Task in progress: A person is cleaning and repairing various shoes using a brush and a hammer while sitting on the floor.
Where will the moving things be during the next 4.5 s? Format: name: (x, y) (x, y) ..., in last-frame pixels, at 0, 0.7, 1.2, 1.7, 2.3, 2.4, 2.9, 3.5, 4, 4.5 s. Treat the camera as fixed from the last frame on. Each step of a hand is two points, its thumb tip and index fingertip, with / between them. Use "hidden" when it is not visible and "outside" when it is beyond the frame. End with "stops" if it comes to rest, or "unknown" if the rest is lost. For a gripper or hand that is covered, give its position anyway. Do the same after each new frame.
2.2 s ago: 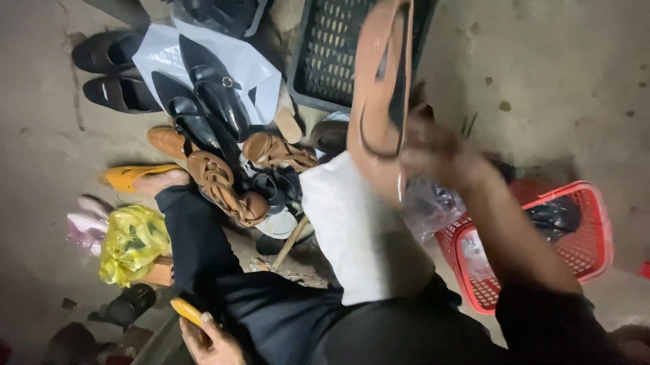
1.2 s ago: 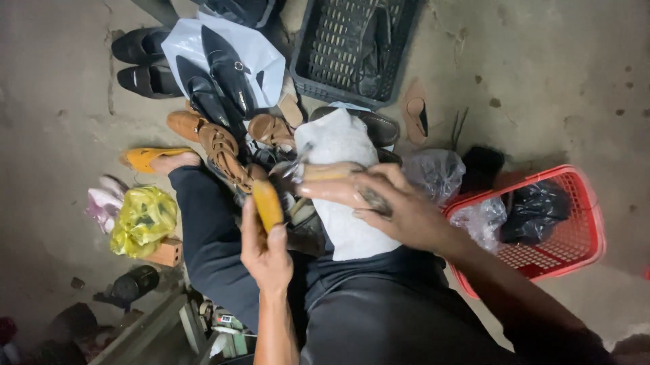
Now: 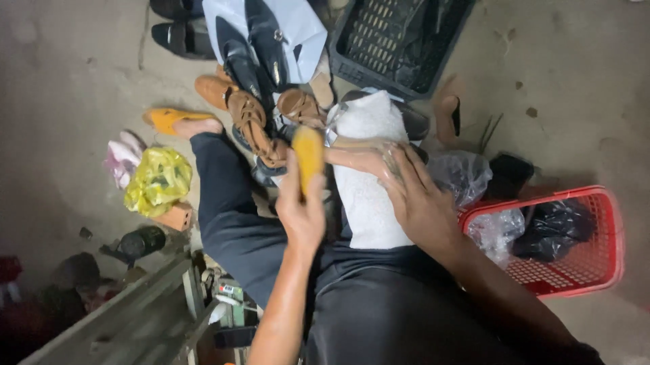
yellow wooden shoe brush: (308, 157) (326, 162) (368, 179) (317, 145) (336, 172) (338, 187) (391, 165) (347, 156) (363, 185) (362, 181)
beige patent high-heeled shoe: (361, 157) (378, 159) (349, 147) (389, 151) (419, 130) (415, 139) (437, 190) (386, 183) (387, 197) (389, 189)
left hand: (329, 184)/(308, 163) (326, 179)/(303, 154) (368, 199)/(347, 168) (338, 165)/(309, 133) (353, 193)/(327, 172) (349, 211)/(331, 181) (382, 194)/(369, 168) (356, 191)/(344, 167) (352, 203)/(348, 180) (358, 202)/(347, 175)
right hand: (381, 183)/(393, 148) (399, 189)/(413, 158) (391, 186)/(403, 150) (418, 157)/(440, 106) (407, 163)/(414, 150) (410, 178)/(420, 149) (424, 213)/(416, 183) (402, 222)/(392, 192) (400, 220)/(383, 198) (403, 215)/(389, 198)

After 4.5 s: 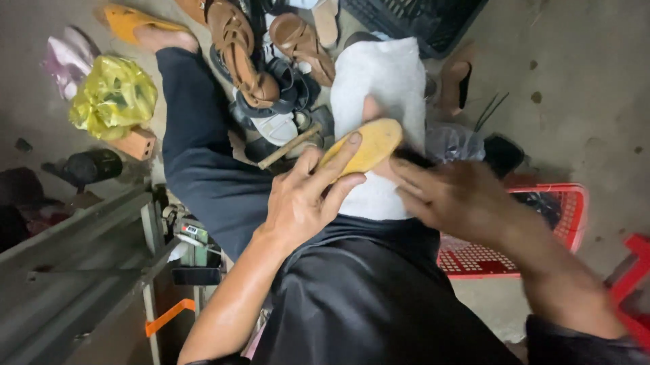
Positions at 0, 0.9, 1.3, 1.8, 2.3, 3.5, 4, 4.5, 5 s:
yellow wooden shoe brush: (364, 148) (320, 95) (344, 116) (329, 102) (333, 119) (339, 165) (332, 164) (328, 176) (338, 168)
beige patent high-heeled shoe: (391, 162) (392, 153) (393, 159) (372, 171) (370, 182) (360, 174) (348, 161) (341, 122) (361, 112)
left hand: (354, 170)/(349, 138) (325, 125)/(315, 89) (338, 143)/(334, 109) (333, 137)/(334, 110) (327, 152)/(330, 123) (326, 200)/(337, 169) (321, 203)/(330, 171) (323, 210)/(320, 169) (342, 187)/(339, 176)
right hand: (401, 193)/(389, 172) (395, 187)/(422, 142) (394, 172)/(405, 145) (393, 176)/(397, 180) (396, 179)/(398, 190) (389, 172)/(389, 175) (376, 161)/(368, 138) (365, 144)/(370, 145) (396, 126)/(392, 123)

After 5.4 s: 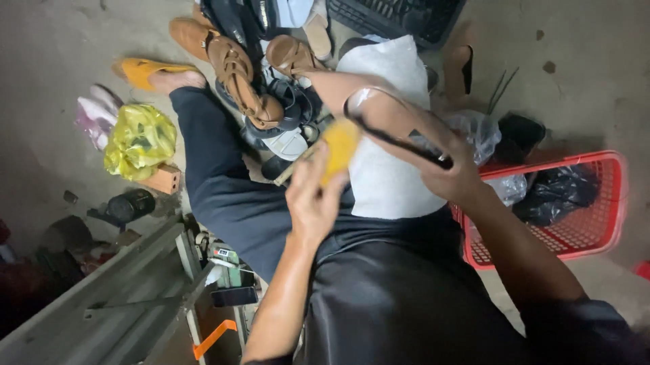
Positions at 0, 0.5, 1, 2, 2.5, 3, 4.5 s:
yellow wooden shoe brush: (338, 149) (354, 164) (357, 149) (356, 166) (354, 141) (343, 124) (236, 145)
beige patent high-heeled shoe: (378, 117) (369, 142) (370, 140) (370, 132) (376, 126) (389, 134) (424, 116)
left hand: (349, 176)/(333, 149) (346, 188)/(344, 158) (353, 160)/(345, 132) (349, 195)/(352, 165) (351, 162)/(346, 133) (338, 152)/(322, 121) (251, 175)/(227, 156)
right hand: (412, 161)/(407, 119) (392, 160)/(388, 123) (392, 153)/(390, 121) (392, 139)/(390, 107) (397, 133)/(396, 111) (400, 160)/(405, 102) (442, 150)/(434, 148)

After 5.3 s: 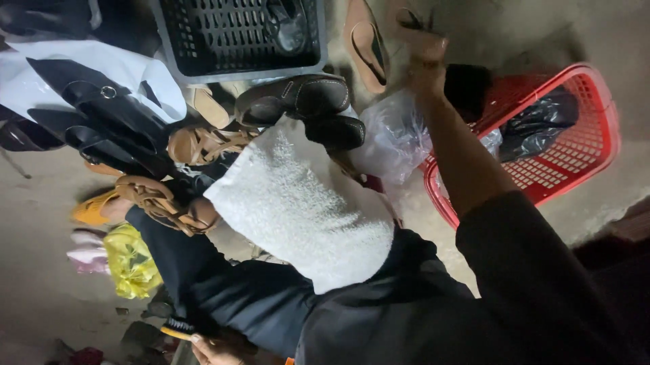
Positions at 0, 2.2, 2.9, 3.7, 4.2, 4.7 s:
yellow wooden shoe brush: (179, 328) (179, 329) (222, 271) (234, 259) (257, 261) (261, 263)
beige patent high-heeled shoe: (416, 32) hidden hidden (375, 76) stops
left hand: (195, 343)/(191, 342) (195, 334)/(194, 323) (252, 276)/(228, 270) (265, 281)/(255, 269) (285, 283)/(271, 278) (292, 287)/(274, 277)

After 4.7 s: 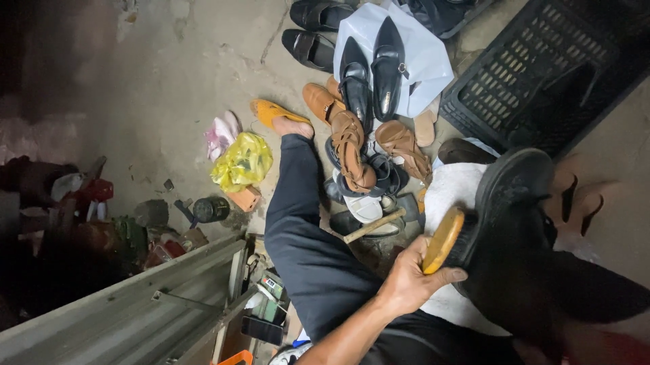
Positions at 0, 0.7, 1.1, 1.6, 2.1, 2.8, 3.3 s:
yellow wooden shoe brush: (446, 240) (412, 232) (415, 230) (452, 235) (437, 235) (482, 286) (491, 302)
black leather lace-up boot: (523, 253) (509, 272) (503, 261) (518, 252) (523, 268) (512, 253) (500, 238)
left hand: (463, 275)/(437, 259) (413, 254)/(402, 223) (409, 247)/(394, 214) (449, 256)/(438, 218) (434, 258)/(419, 220) (470, 308)/(466, 261) (484, 328)/(480, 285)
right hand: (605, 320)/(599, 294) (642, 332)/(635, 297) (525, 333)/(524, 331) (516, 274)/(508, 272) (575, 315)/(522, 238) (591, 239)/(500, 242) (559, 255)/(493, 241)

